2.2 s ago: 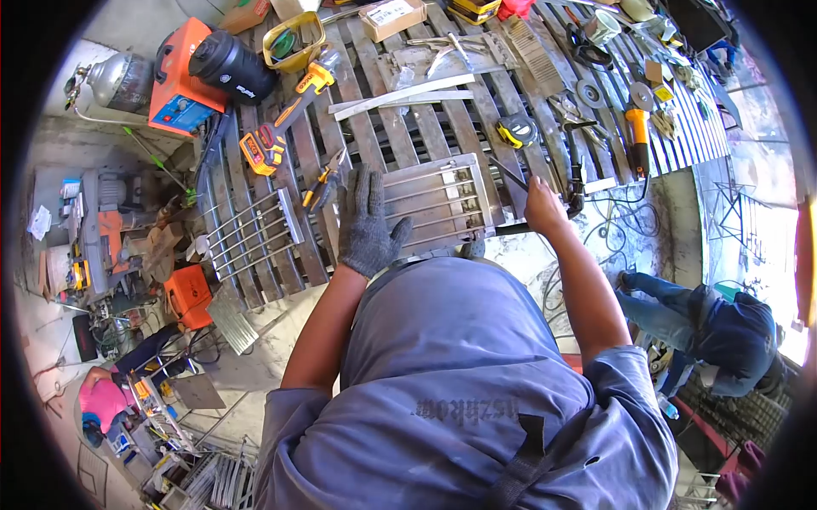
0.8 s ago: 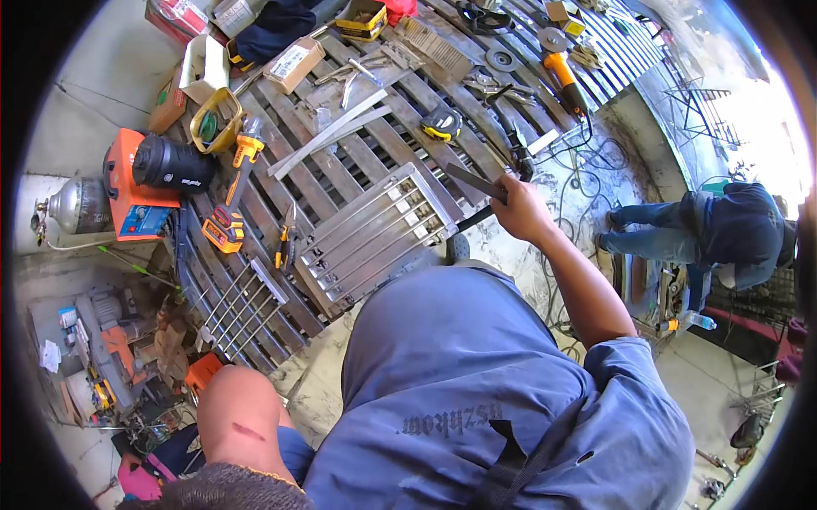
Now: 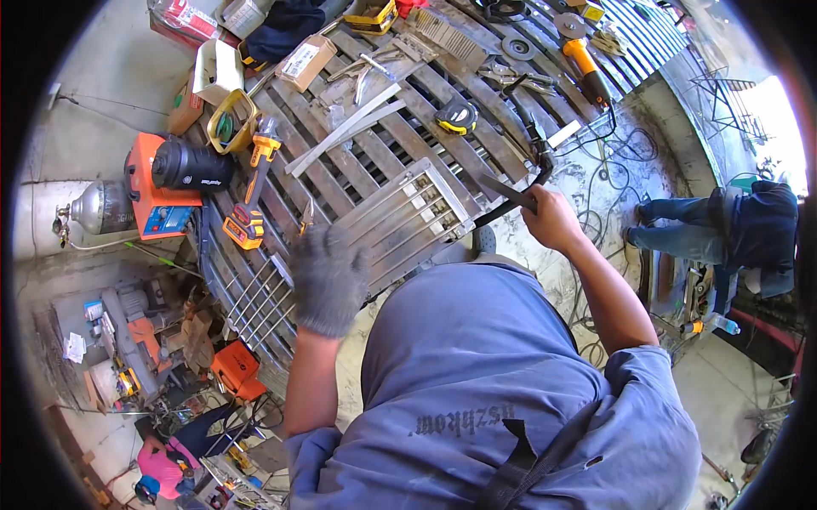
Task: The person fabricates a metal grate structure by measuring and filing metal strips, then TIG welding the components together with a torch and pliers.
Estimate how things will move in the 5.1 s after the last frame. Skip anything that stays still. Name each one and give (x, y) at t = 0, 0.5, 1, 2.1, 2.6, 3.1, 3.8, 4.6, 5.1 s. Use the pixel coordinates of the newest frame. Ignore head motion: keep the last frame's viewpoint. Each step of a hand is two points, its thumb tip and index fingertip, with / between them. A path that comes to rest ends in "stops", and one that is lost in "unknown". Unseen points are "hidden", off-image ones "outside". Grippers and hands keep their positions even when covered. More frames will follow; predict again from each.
flat metal file: (508, 193) (498, 219) (494, 213) (460, 156) (448, 151) (447, 150) (447, 150) hidden hidden
left hand: (368, 268)/(340, 225) (376, 300)/(344, 269) (386, 282)/(359, 247) (385, 279)/(366, 248) (386, 289)/(356, 261) (407, 257)/(407, 235) (414, 376)/(408, 373) (424, 450)/(428, 451) (334, 457)/(338, 456)
right hand: (526, 211)/(531, 204) (514, 238)/(525, 232) (507, 228)/(517, 220) (478, 166)/(473, 152) (471, 158)/(461, 142) (542, 222)/(536, 211) (449, 194)/(429, 192) (284, 427)/(277, 438) (213, 413)/(207, 419)

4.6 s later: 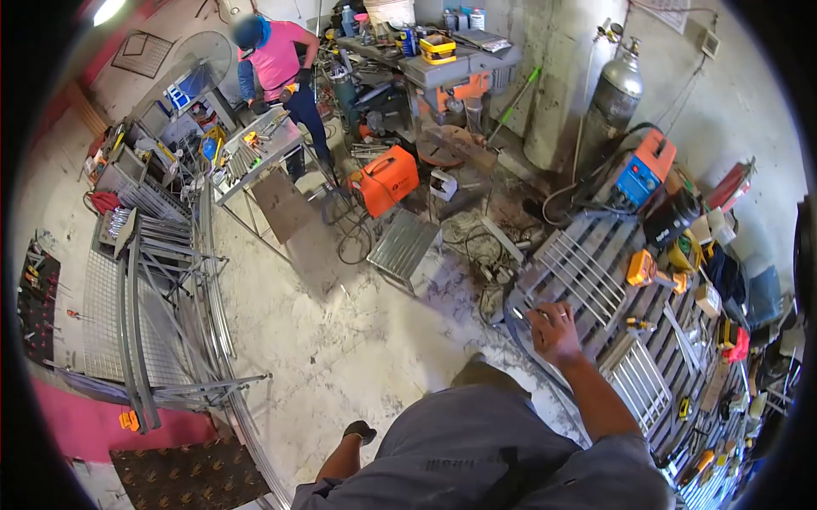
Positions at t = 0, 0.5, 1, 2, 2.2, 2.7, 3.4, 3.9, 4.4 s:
left hand: (377, 431)/(367, 432) (354, 322)/(347, 323) (313, 296)/(310, 299) (356, 162)/(353, 166) (378, 141)/(377, 144) (415, 130)/(413, 129) (410, 135)/(407, 137) (374, 161)/(372, 163) (345, 238)/(352, 237)
right hand: (539, 324)/(530, 314) (485, 192)/(477, 180) (450, 230)/(451, 210) (408, 74)/(404, 63) (406, 70)/(402, 62) (407, 76)/(406, 69) (407, 71)/(404, 67) (388, 71)/(387, 61) (277, 326)/(298, 340)

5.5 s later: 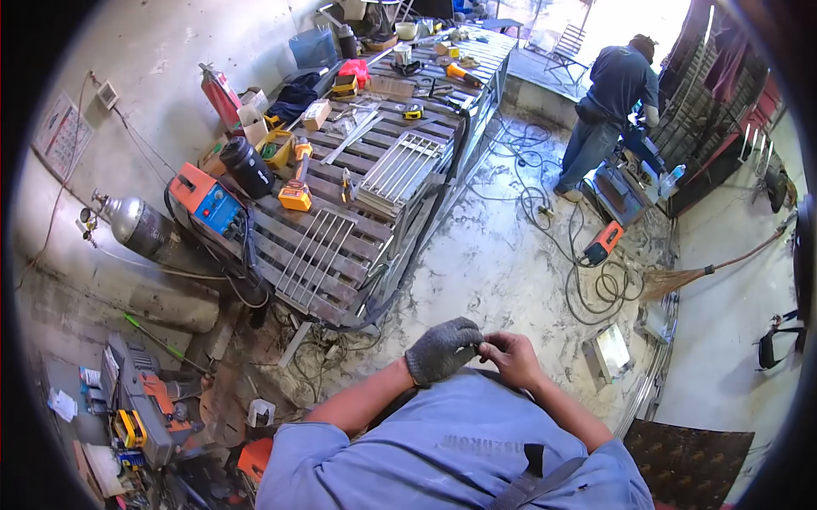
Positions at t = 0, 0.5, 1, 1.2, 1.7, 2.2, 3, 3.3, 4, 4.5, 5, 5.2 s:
flat metal file: hidden (418, 127) (418, 127) (418, 127) (418, 127) (418, 127) (418, 127) (418, 127) (418, 127) (412, 130) (439, 139) (448, 141)
left hand: (478, 351)/(483, 341) (404, 210)/(401, 207) (372, 150)/(367, 152) (363, 147)/(360, 147) (360, 148)/(357, 147) (361, 148)/(358, 146) (405, 153)/(401, 145) (409, 156)/(407, 149) stops
right hand: (481, 348)/(479, 344) (500, 232)/(493, 239) (522, 162)/(520, 164) (534, 164)/(532, 167) (515, 155)/(515, 158) (442, 140)/(442, 141) (409, 145)/(413, 142) (436, 138)/(439, 135) (440, 157)/(442, 162) (422, 121)/(419, 118) (437, 130)/(440, 130) (451, 134)/(456, 139)

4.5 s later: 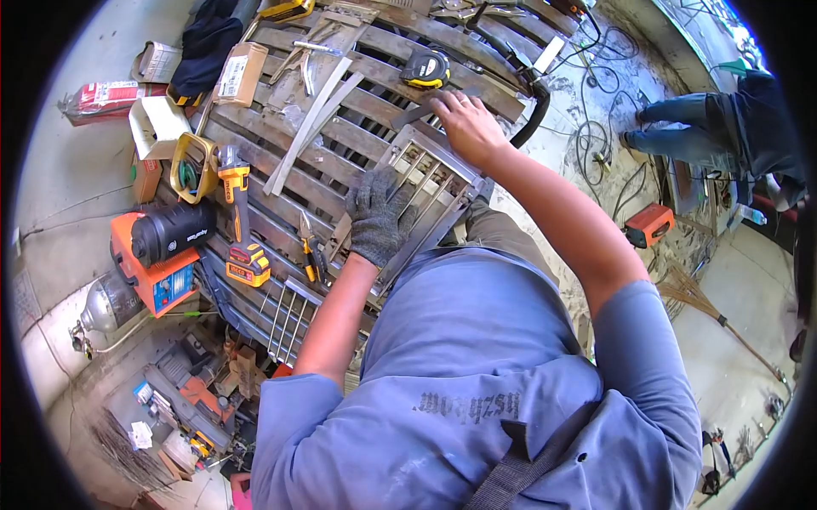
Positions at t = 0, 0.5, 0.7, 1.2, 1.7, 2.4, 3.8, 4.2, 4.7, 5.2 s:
flat metal file: (423, 111) (476, 134) (490, 169) (419, 227) (416, 228) (420, 222) stops
left hand: (412, 211)/(407, 189) (411, 213)/(408, 189) (410, 213)/(410, 189) (398, 235)/(406, 188) (397, 231)/(407, 187) (404, 228)/(408, 188) stops
right hand: (443, 120)/(437, 103) (472, 140)/(480, 133) (499, 193)/(504, 198) (412, 244)/(404, 256) (405, 242)/(395, 255) (408, 232)/(397, 245) (408, 235)/(402, 245) (411, 230)/(402, 240) (412, 231)/(402, 243) (412, 232)/(409, 238)

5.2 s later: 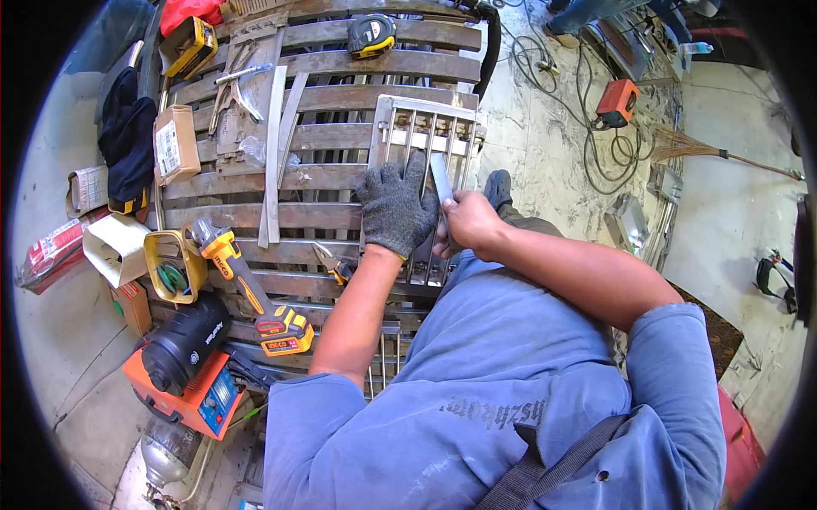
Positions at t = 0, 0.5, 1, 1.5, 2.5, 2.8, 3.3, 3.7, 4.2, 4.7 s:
flat metal file: (442, 185) (443, 196) (443, 196) (442, 192) (483, 107) (489, 95) (457, 78) (427, 47) (397, 70) (386, 74)
left hand: (431, 193)/(416, 157) (427, 191)/(417, 156) (426, 188)/(419, 157) (425, 188)/(419, 157) (429, 188)/(419, 157) (428, 187)/(419, 156) (429, 175)/(422, 161) (413, 158)/(415, 149) (374, 154)/(370, 143) (334, 136)/(332, 126)
right hand: (443, 199)/(440, 209) (445, 207)/(441, 217) (446, 208)/(441, 221) (446, 211)/(446, 220) (503, 117)/(495, 112) (510, 115)/(500, 105) (496, 83)/(493, 79) (463, 53)/(457, 37) (434, 54)/(411, 44) (428, 50)/(405, 41)

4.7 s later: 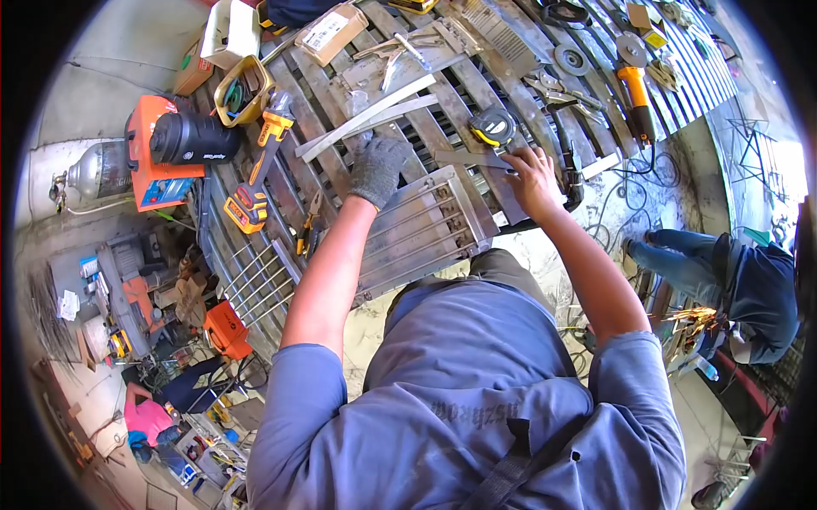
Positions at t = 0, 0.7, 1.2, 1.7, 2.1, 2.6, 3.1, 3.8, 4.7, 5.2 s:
left hand: (401, 155)/(408, 149) (402, 269)/(377, 207) (395, 267)/(379, 211) (397, 263)/(378, 210) (394, 261)/(376, 212) (396, 264)/(379, 219) (394, 266)/(381, 235) stops
right hand: (509, 177)/(504, 157) (495, 207)/(493, 198) (596, 128)/(608, 101) (594, 116)/(583, 92) (587, 118)/(588, 100) (597, 136)/(606, 110) (579, 194)/(596, 171) (585, 194)/(605, 170) (593, 139)/(605, 118) (587, 126)/(590, 100)

